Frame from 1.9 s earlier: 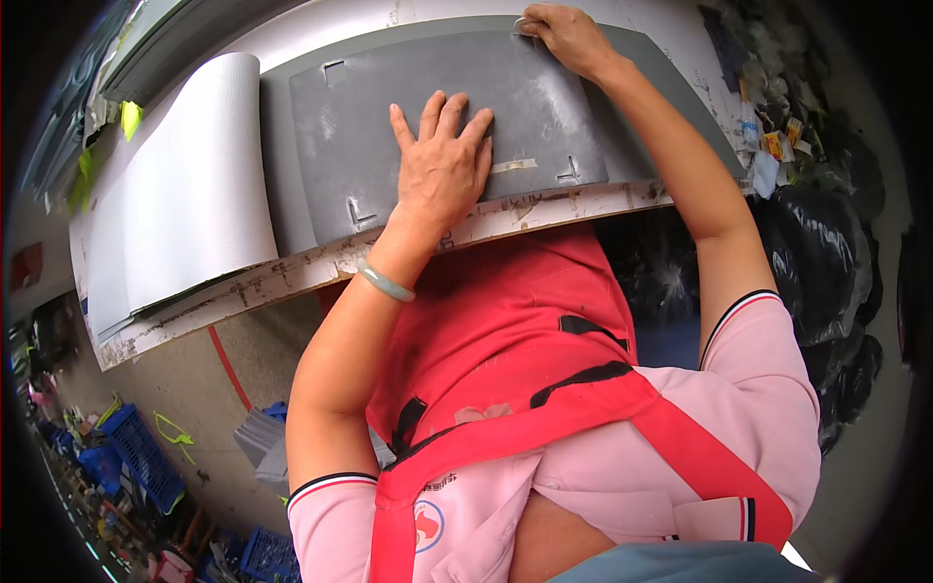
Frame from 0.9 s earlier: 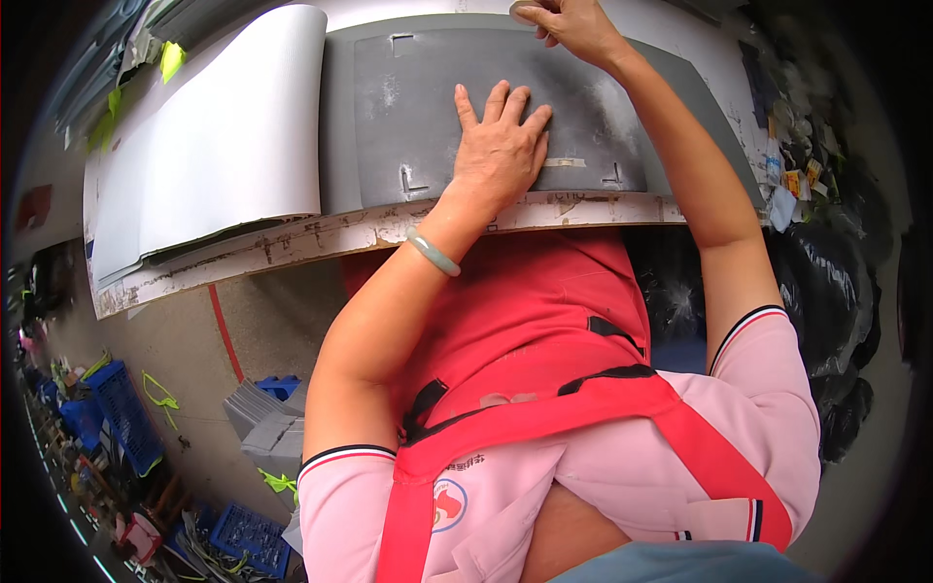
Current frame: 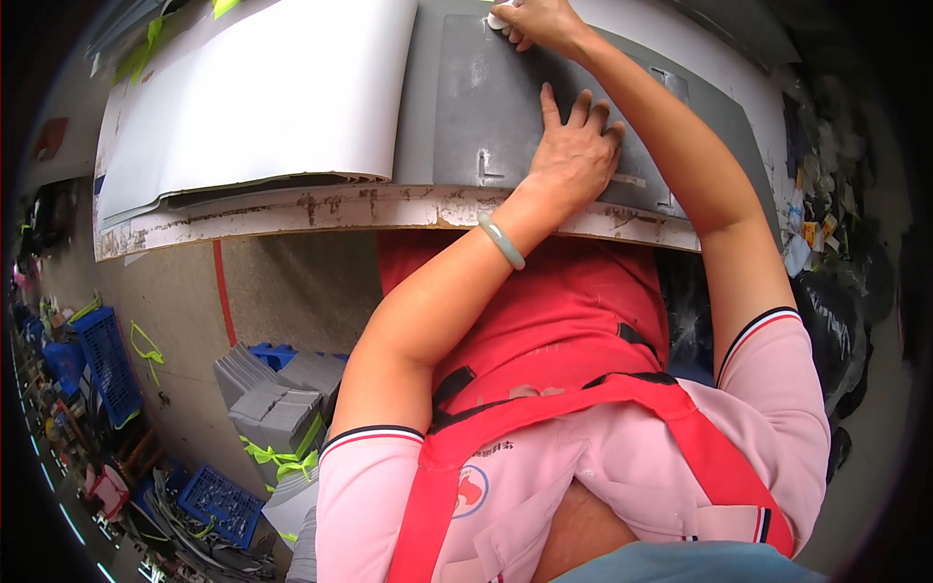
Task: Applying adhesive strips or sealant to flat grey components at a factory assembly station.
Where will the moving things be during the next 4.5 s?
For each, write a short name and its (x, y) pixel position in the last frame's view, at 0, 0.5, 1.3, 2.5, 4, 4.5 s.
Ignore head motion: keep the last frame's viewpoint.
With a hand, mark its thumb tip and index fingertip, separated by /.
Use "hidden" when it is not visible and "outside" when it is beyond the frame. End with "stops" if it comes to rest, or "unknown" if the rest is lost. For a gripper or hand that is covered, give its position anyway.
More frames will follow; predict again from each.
dark grey slotted template: (551, 105) (551, 105) (551, 105) (554, 67) (578, 45) (575, 45)
white round tailor's chalk: (499, 17) (506, 94) (491, 157) hidden hidden hidden
long grey sheet with white backing: (418, 105) (418, 105) (418, 105) (418, 105) (440, 107) (439, 113)
left hand: (613, 149)/(616, 123) (616, 146)/(614, 124) (587, 135)/(590, 111) (634, 140)/(641, 128) (609, 163)/(604, 154) (609, 164)/(606, 158)
right hand: (497, 7)/(495, 7) (496, 81)/(501, 86) (486, 162)/(488, 147) (688, 80)/(671, 73) (696, 75)/(673, 69) (688, 69)/(667, 63)

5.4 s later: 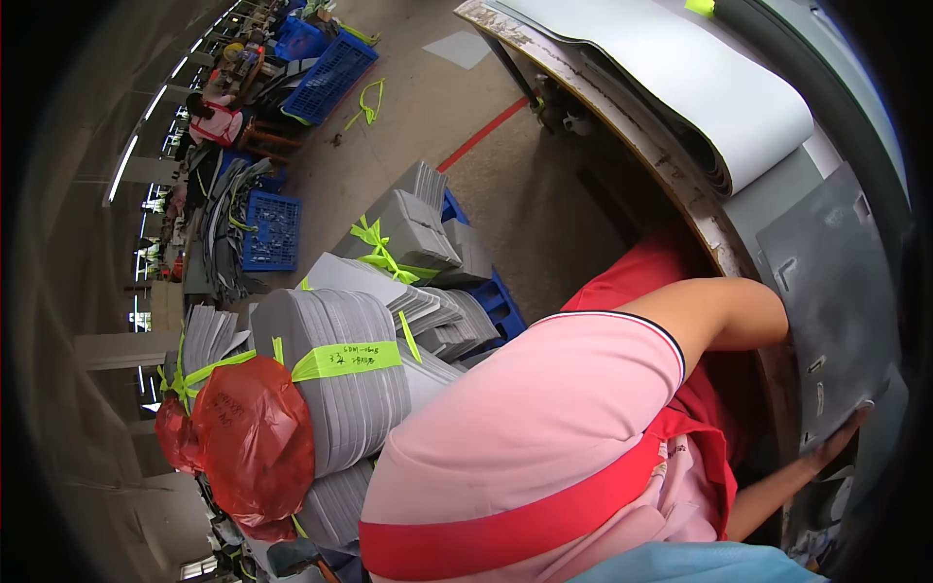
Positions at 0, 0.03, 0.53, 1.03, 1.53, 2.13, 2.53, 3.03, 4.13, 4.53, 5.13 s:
dark grey slotted template: (837, 299) (842, 308) (828, 309) (861, 336) (866, 329) (799, 277) (792, 283) (789, 291) (801, 310) (794, 280) (794, 280)
long grey sheet with white backing: (770, 211) (772, 213) (666, 46) (655, 63) (692, 87) stops
left hand: (819, 336)/(824, 332) (821, 315)/(825, 312) outside (580, 18)/outside (809, 439)/(828, 410) (777, 301)/(785, 299) (746, 255)/(752, 242) (745, 260)/(751, 252) (795, 308)/(793, 292) (806, 323)/(810, 314) (810, 325)/(822, 314)

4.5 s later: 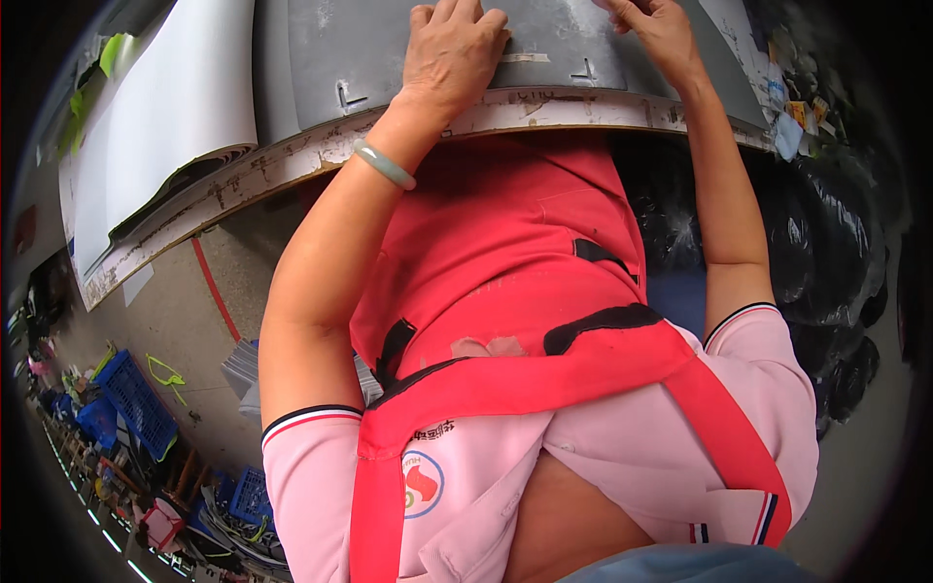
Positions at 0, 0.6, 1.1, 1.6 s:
white round tailor's chalk: hidden (595, 67) (608, 52) outside
left hand: (504, 33)/(495, 23) (509, 28)/(507, 6) (505, 26)/(505, 3) (508, 36)/(514, 14)
right hand: outside/(612, 3) (598, 70)/(599, 64) (602, 45)/(604, 42) outside

